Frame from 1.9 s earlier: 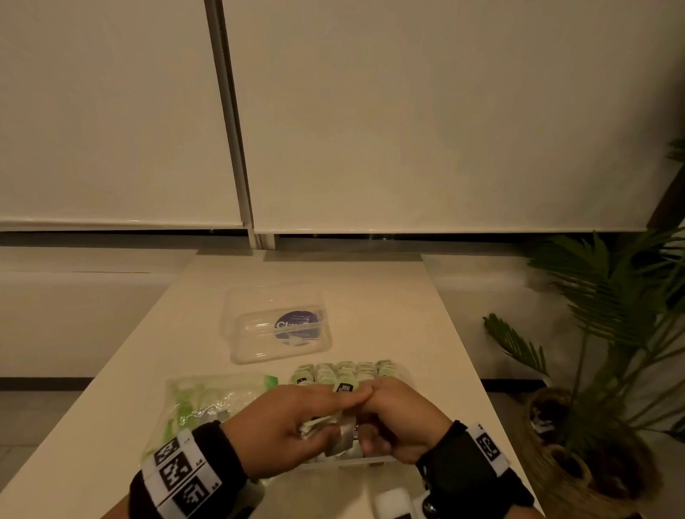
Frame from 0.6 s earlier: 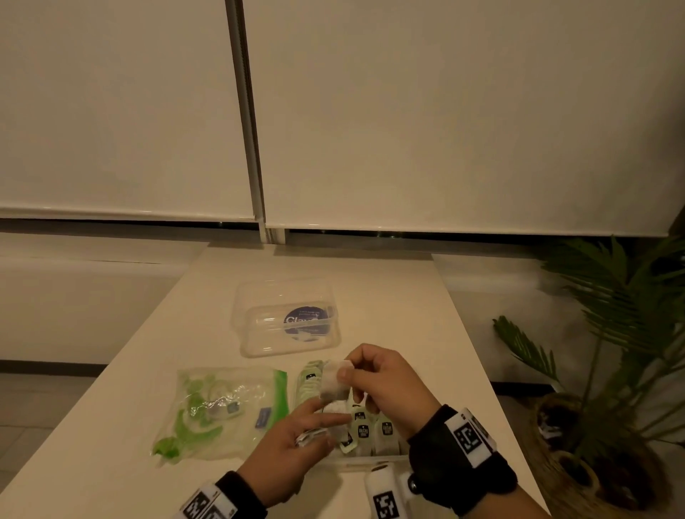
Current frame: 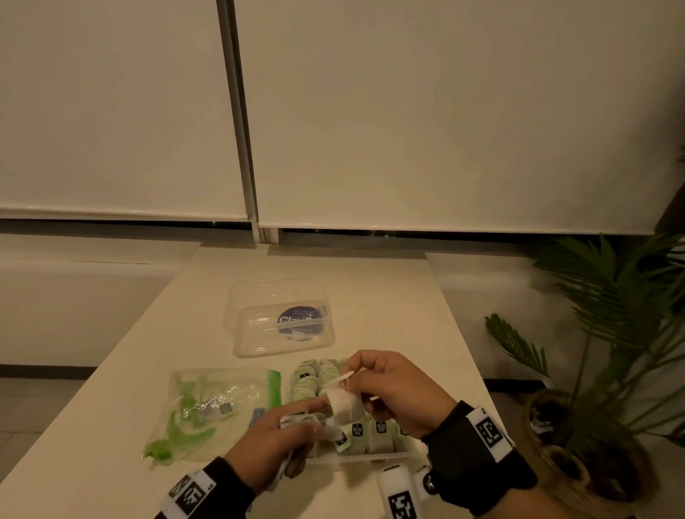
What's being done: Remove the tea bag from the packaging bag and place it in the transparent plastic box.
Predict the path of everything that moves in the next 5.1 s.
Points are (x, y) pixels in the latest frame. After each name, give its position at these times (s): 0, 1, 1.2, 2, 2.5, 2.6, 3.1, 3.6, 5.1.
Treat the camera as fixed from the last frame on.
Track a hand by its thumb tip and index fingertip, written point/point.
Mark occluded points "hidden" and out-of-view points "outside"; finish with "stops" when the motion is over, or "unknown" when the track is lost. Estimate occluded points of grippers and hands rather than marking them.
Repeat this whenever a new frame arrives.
bunch of white tea bags: (295, 430) (295, 422) (295, 420) (270, 426) (257, 448) (265, 448) (291, 459) (274, 481) (317, 429)
white tea bag with green tag: (344, 403) (348, 418) (338, 409) (334, 418) (328, 429) (329, 431) hidden hidden hidden
white tea bag with green tag: hidden hidden hidden hidden hidden hidden (315, 433) (327, 410) hidden
left hand: (324, 432)/(341, 403) (305, 469)/(333, 431) (310, 422)/(334, 413) (292, 425)/(306, 410) (283, 426)/(294, 416) (286, 417)/(302, 412) (314, 430)/(332, 414) (295, 452)/(309, 436) (322, 425)/(333, 387)
right hand: (342, 383)/(344, 382) (345, 398)/(350, 403) (343, 388)/(351, 394) (339, 404)/(342, 404) (340, 407)/(333, 412) (340, 404)/(338, 403) (319, 417)/(322, 423) (337, 392)/(328, 387) (328, 422)/(333, 416)

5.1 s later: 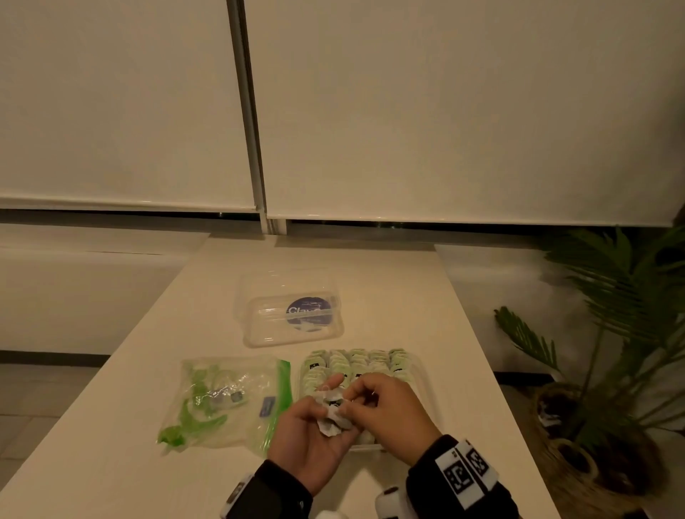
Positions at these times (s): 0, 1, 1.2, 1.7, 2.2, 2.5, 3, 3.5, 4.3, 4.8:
bunch of white tea bags: (330, 417) (358, 446) (358, 447) (352, 437) (350, 421) (354, 420) (358, 449) (355, 432) (349, 402) (366, 389)
white tea bag with green tag: hidden (373, 426) (369, 420) (370, 440) (365, 428) (367, 426) (393, 409) (378, 412) hidden hidden
left hand: (334, 413)/(345, 376) (366, 399)/(386, 407) (363, 431)/(375, 415) (358, 407)/(365, 405) (363, 421)/(365, 409) (358, 404)/(366, 401) (358, 439)/(372, 438) (355, 427)/(362, 439) (357, 398)/(345, 384) (370, 393)/(376, 399)
right hand: (340, 410)/(345, 404) (374, 413)/(362, 411) (369, 411)/(369, 393) (373, 422)/(364, 423) (365, 410)/(363, 384) (366, 407)/(368, 419) (393, 387)/(396, 393) (379, 397)/(381, 406) (359, 387)/(366, 390) (379, 403)/(379, 395)

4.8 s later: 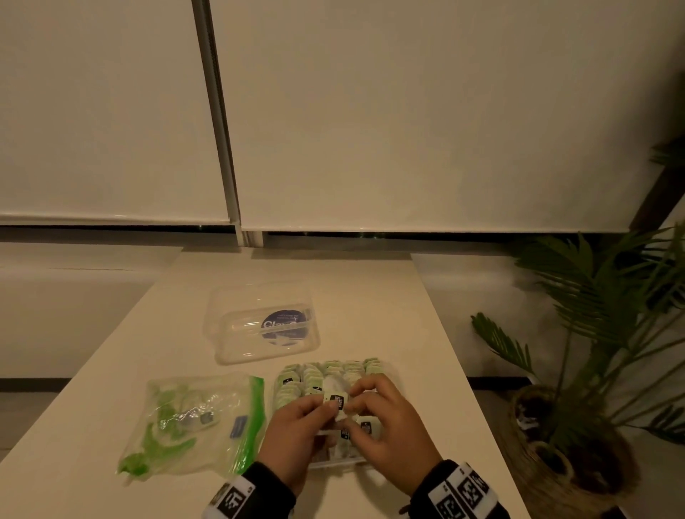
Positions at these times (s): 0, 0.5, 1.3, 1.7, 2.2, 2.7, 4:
clear and green zip bag: (197, 426) (197, 426) (197, 426) (146, 440) (125, 422) (160, 399) (180, 429)
white tea bag with green tag: hidden hidden hidden hidden hidden (228, 404) (394, 432)
left hand: (339, 408)/(345, 414) (315, 389)/(319, 395) (245, 428)/(217, 427) (200, 409)/(168, 399) (125, 413)/(131, 432) (165, 397)/(190, 363) (164, 430)/(202, 381)
right hand: (347, 418)/(347, 410) (379, 417)/(370, 408) (343, 373)/(345, 378) (257, 412)/(252, 387) (226, 425)/(198, 421) (238, 380)/(224, 383) (392, 417)/(381, 421)

